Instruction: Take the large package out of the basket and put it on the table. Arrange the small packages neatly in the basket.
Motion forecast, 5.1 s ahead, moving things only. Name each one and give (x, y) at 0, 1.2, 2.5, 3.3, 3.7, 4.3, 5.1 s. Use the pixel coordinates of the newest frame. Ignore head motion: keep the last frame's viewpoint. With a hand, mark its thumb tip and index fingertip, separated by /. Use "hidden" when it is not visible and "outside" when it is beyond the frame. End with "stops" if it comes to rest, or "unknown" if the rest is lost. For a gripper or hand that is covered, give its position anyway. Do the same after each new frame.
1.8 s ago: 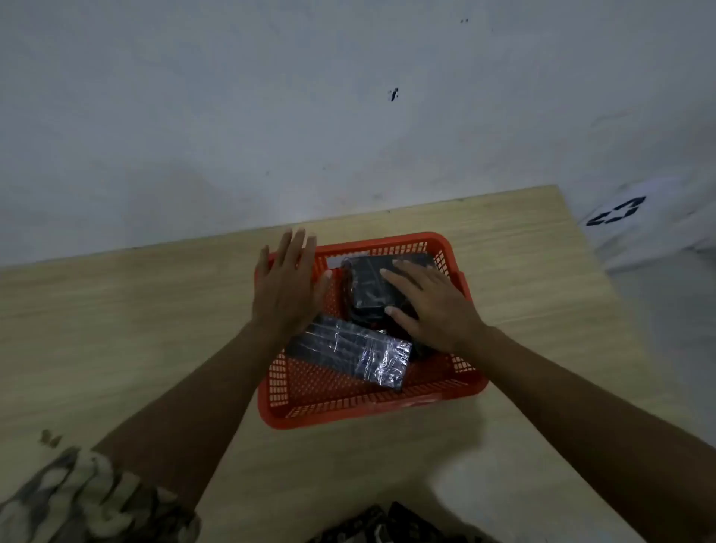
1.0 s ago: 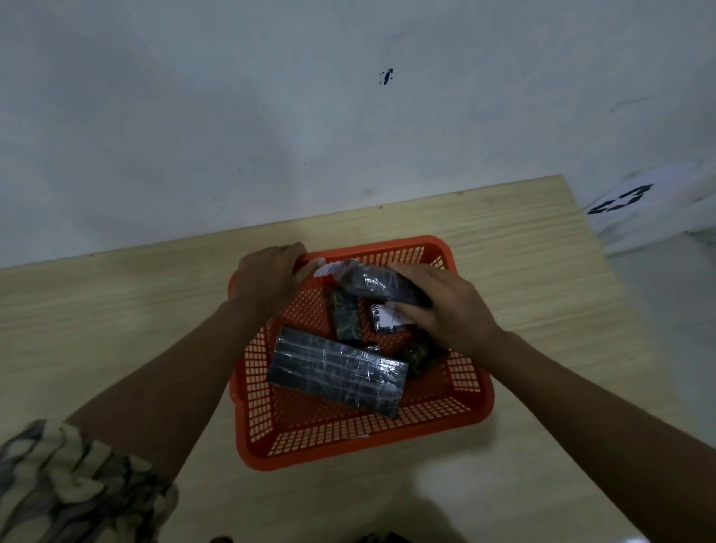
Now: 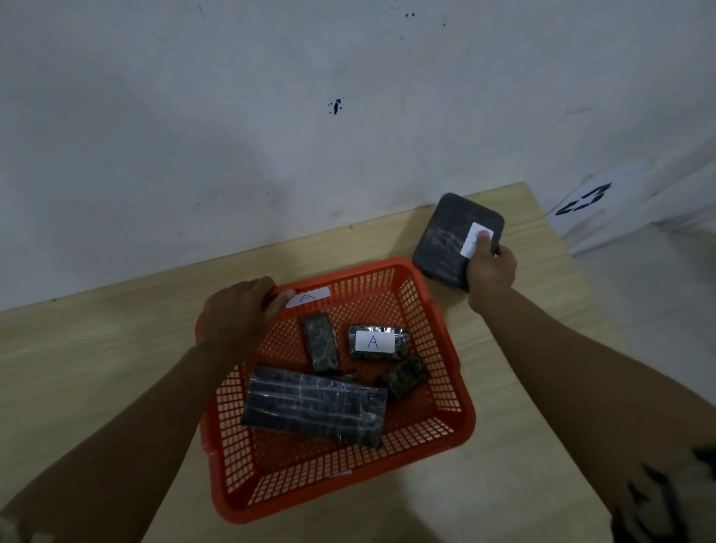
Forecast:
wide black rounded package labeled A: (458, 241) (445, 258) stops
long black package labeled A: (315, 405) (313, 408) (355, 238) (329, 252) stops
small shiny wrapped package labeled A: (378, 341) (378, 341) (378, 341) (378, 341) (378, 341) (369, 343) (359, 315)
right hand: (485, 231)/(480, 243) (318, 389)/(308, 362) (366, 258)/(364, 234) (342, 235)/(335, 229) (343, 237)/(337, 231) (364, 346)/(349, 317) (364, 312)/(351, 296)

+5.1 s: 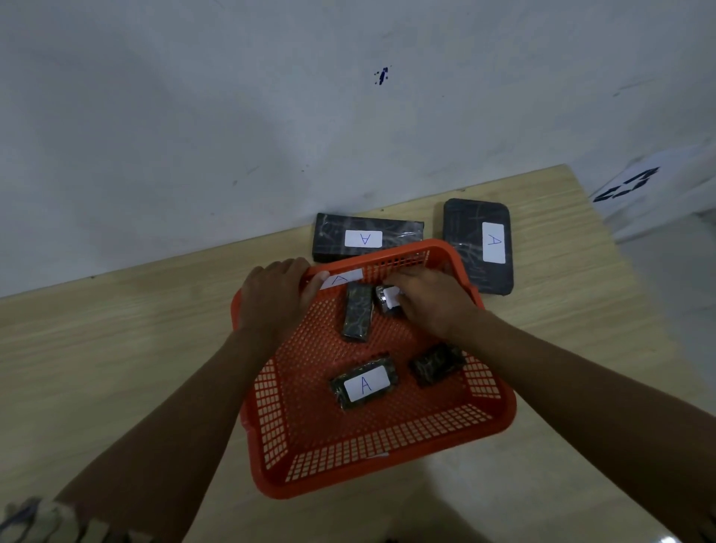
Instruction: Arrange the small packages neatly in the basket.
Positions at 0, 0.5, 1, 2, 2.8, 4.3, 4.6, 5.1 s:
small shiny wrapped package labeled A: (394, 298) (408, 291) stops
small dark wrapped package labeled A: (357, 311) (355, 317) (378, 288) (353, 313) (350, 295) stops
small shiny wrapped package labeled A: (365, 382) (365, 382) (365, 382) (365, 382) (361, 386) (357, 335) stops
right hand: (398, 295)/(384, 279) (368, 326)/(340, 307) (381, 276)/(367, 273) (361, 329)/(348, 291) (358, 370)/(346, 347) (365, 355)/(359, 308) (367, 356)/(360, 314) (396, 309)/(391, 306)

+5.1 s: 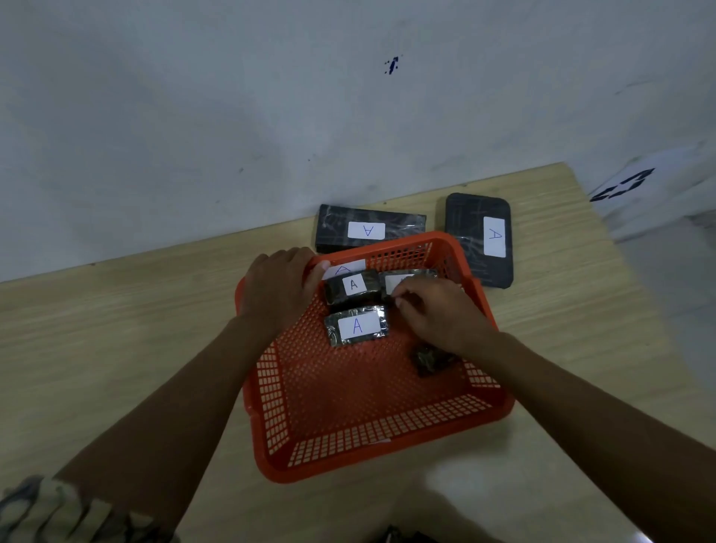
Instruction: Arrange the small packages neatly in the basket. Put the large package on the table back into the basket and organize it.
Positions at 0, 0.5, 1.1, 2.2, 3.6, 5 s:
wide black rounded package labeled A: (480, 238) (480, 238) (480, 238) (480, 238) (480, 231) (436, 328)
small dark wrapped package labeled A: (433, 358) (425, 361) (385, 292) (420, 323) (419, 309) (419, 309)
left hand: (323, 263)/(311, 265) (322, 262)/(310, 265) (323, 262)/(310, 267) (323, 263)/(310, 266) (362, 249)/(344, 242) (393, 249)/(372, 256)
right hand: (399, 300)/(393, 297) (422, 370)/(398, 333) (383, 294)/(382, 246) (420, 336)/(415, 302) (481, 236)/(486, 231) (442, 306)/(434, 282)

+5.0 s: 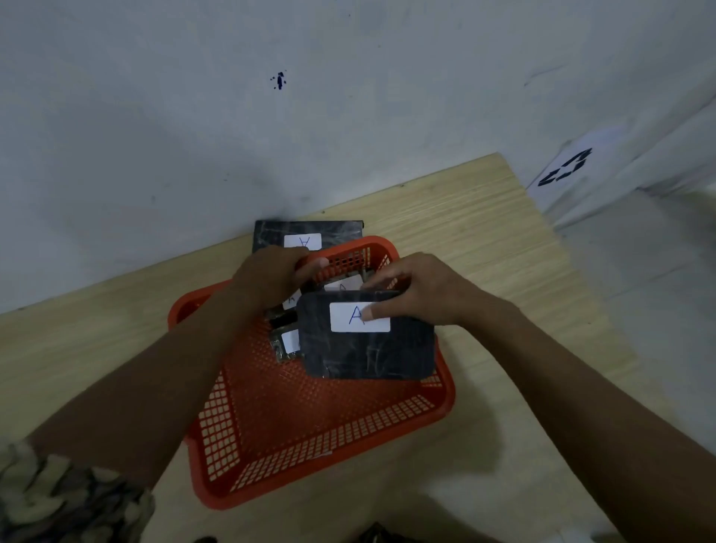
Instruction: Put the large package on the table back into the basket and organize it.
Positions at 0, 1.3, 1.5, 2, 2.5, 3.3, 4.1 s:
wide black rounded package labeled A: (367, 335) (350, 386) stops
long black package labeled A: (308, 237) (308, 237) (308, 237) (313, 235) (312, 240) (237, 339) (250, 393)
left hand: (324, 259)/(309, 268) (323, 258)/(304, 268) (324, 255)/(301, 274) (324, 230)/(321, 210) (319, 251)/(301, 236) (240, 314)/(212, 282) (263, 385)/(233, 368)
right hand: (365, 313)/(360, 289) (344, 350)/(337, 332) (344, 335)/(345, 326) (369, 244)/(370, 226) (382, 262)/(368, 229) (398, 276)/(401, 288) (400, 281)/(403, 287)

